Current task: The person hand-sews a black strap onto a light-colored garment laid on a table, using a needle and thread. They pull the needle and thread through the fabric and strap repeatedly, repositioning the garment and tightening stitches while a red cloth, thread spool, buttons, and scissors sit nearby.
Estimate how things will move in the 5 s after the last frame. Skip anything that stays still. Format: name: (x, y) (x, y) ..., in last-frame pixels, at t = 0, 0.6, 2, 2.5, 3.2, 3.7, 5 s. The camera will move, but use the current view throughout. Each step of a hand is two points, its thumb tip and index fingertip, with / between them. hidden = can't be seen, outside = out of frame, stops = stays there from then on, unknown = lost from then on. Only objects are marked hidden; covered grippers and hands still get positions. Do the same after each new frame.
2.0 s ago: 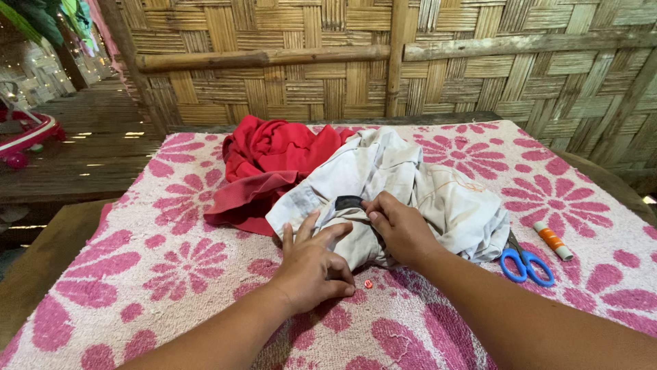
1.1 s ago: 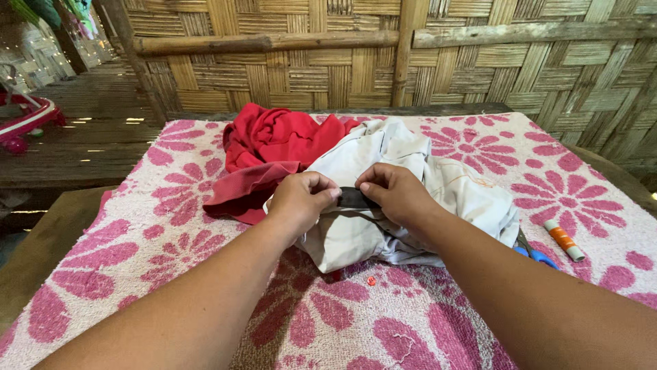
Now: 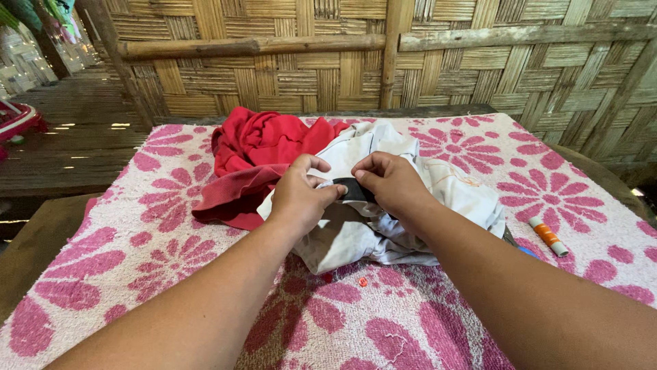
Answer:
sewing needle with white thread: hidden hidden hidden (385, 205) (339, 181) (340, 180) hidden
right hand: (356, 174)/(353, 176) (345, 178)/(347, 175) (395, 215)/(383, 210) (388, 208)/(385, 202) (343, 182)/(341, 180) (342, 182)/(343, 178) (345, 181)/(347, 176)

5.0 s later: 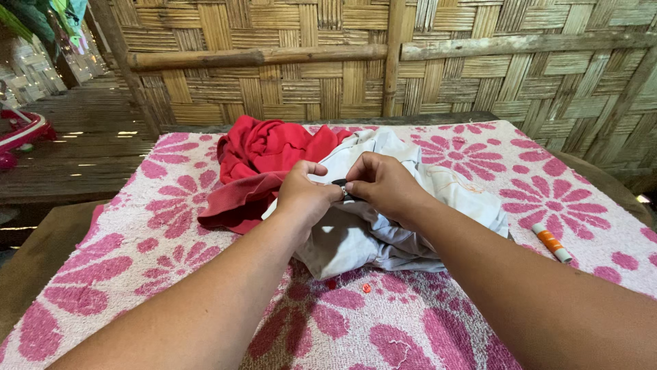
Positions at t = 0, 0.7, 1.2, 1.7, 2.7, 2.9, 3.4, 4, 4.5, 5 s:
right hand: (349, 188)/(351, 183) (362, 175)/(362, 172) (356, 184)/(349, 186) (353, 185)/(349, 189) (357, 189)/(353, 192) (357, 190)/(353, 193) (360, 192)/(359, 193) (352, 185)/(353, 184) (353, 182)/(355, 182) (354, 181)/(358, 181)

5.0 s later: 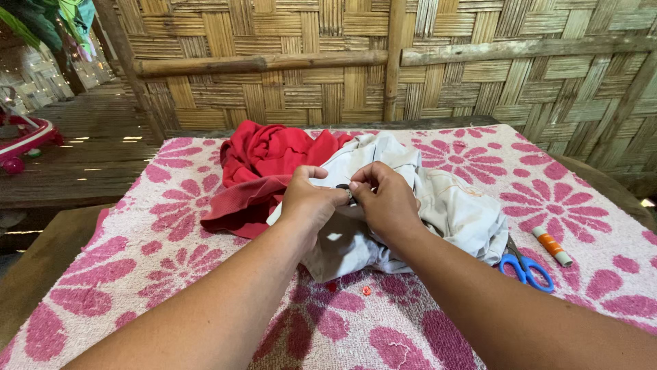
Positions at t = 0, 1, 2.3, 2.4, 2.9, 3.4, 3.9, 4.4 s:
sewing needle with white thread: (350, 186) hidden (356, 180) hidden hidden hidden (363, 183) hidden
left hand: (345, 198)/(324, 174) (344, 191)/(319, 172) (343, 196)/(325, 161) (339, 198)/(324, 163) (342, 194)/(327, 161) (349, 193)/(336, 161) stops

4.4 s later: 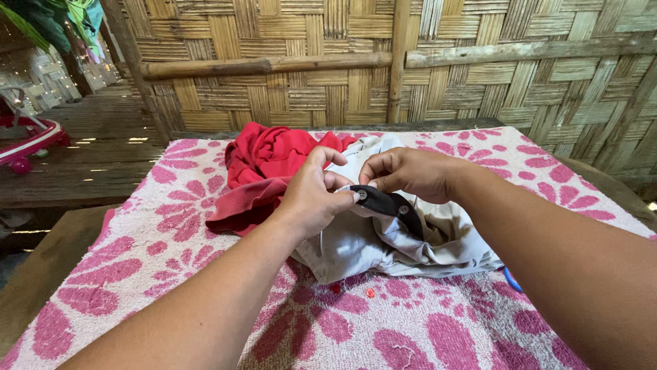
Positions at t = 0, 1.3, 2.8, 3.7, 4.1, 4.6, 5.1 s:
sewing needle with white thread: hidden (376, 188) (372, 186) (371, 186) (370, 186) (356, 191) (352, 189)
right hand: (367, 192)/(366, 192) (377, 193)/(373, 197) (373, 189)/(364, 182) (382, 180)/(373, 171) (374, 181)/(370, 180) (365, 201)/(362, 192) (361, 196)/(359, 189)

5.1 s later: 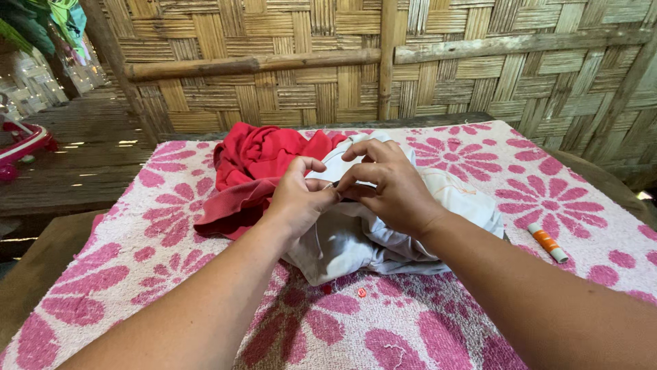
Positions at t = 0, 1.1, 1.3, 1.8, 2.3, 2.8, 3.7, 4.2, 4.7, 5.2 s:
sewing needle with white thread: (337, 189) (510, 182) hidden hidden hidden hidden hidden hidden hidden hidden
left hand: (337, 193)/(323, 168) (326, 205)/(310, 183) (326, 206)/(311, 184) (325, 205)/(309, 181) (325, 205)/(309, 182) (326, 203)/(309, 182) (329, 202)/(312, 180) (332, 201)/(313, 180) (343, 205)/(325, 184) (335, 207)/(319, 183)
right hand: (346, 196)/(344, 189) (507, 184)/(509, 182) (492, 199)/(494, 178) (369, 204)/(369, 200) (464, 190)/(450, 179) (379, 203)/(377, 196) (428, 183)/(414, 165) (349, 202)/(348, 200) (371, 211)/(370, 205) (488, 204)/(471, 186)

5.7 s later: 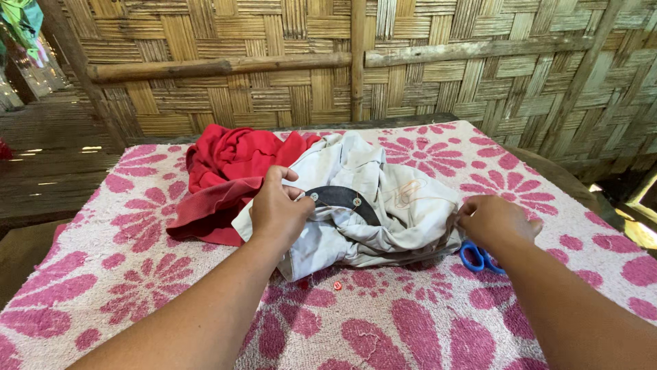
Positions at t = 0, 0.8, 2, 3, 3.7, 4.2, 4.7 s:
sewing needle with white thread: (457, 217) (403, 160) (318, 197) hidden hidden hidden hidden
left hand: (309, 202)/(293, 181) (302, 203)/(285, 180) (304, 198)/(284, 173) (310, 193)/(288, 162) (309, 194)/(299, 162) (306, 201)/(293, 171) (305, 201)/(297, 169)
right hand: (459, 224)/(462, 218) (415, 157)/(409, 155) (326, 201)/(324, 199) (314, 192)/(329, 186) (319, 174)/(318, 179) (396, 158)/(406, 155) (328, 195)/(313, 191)

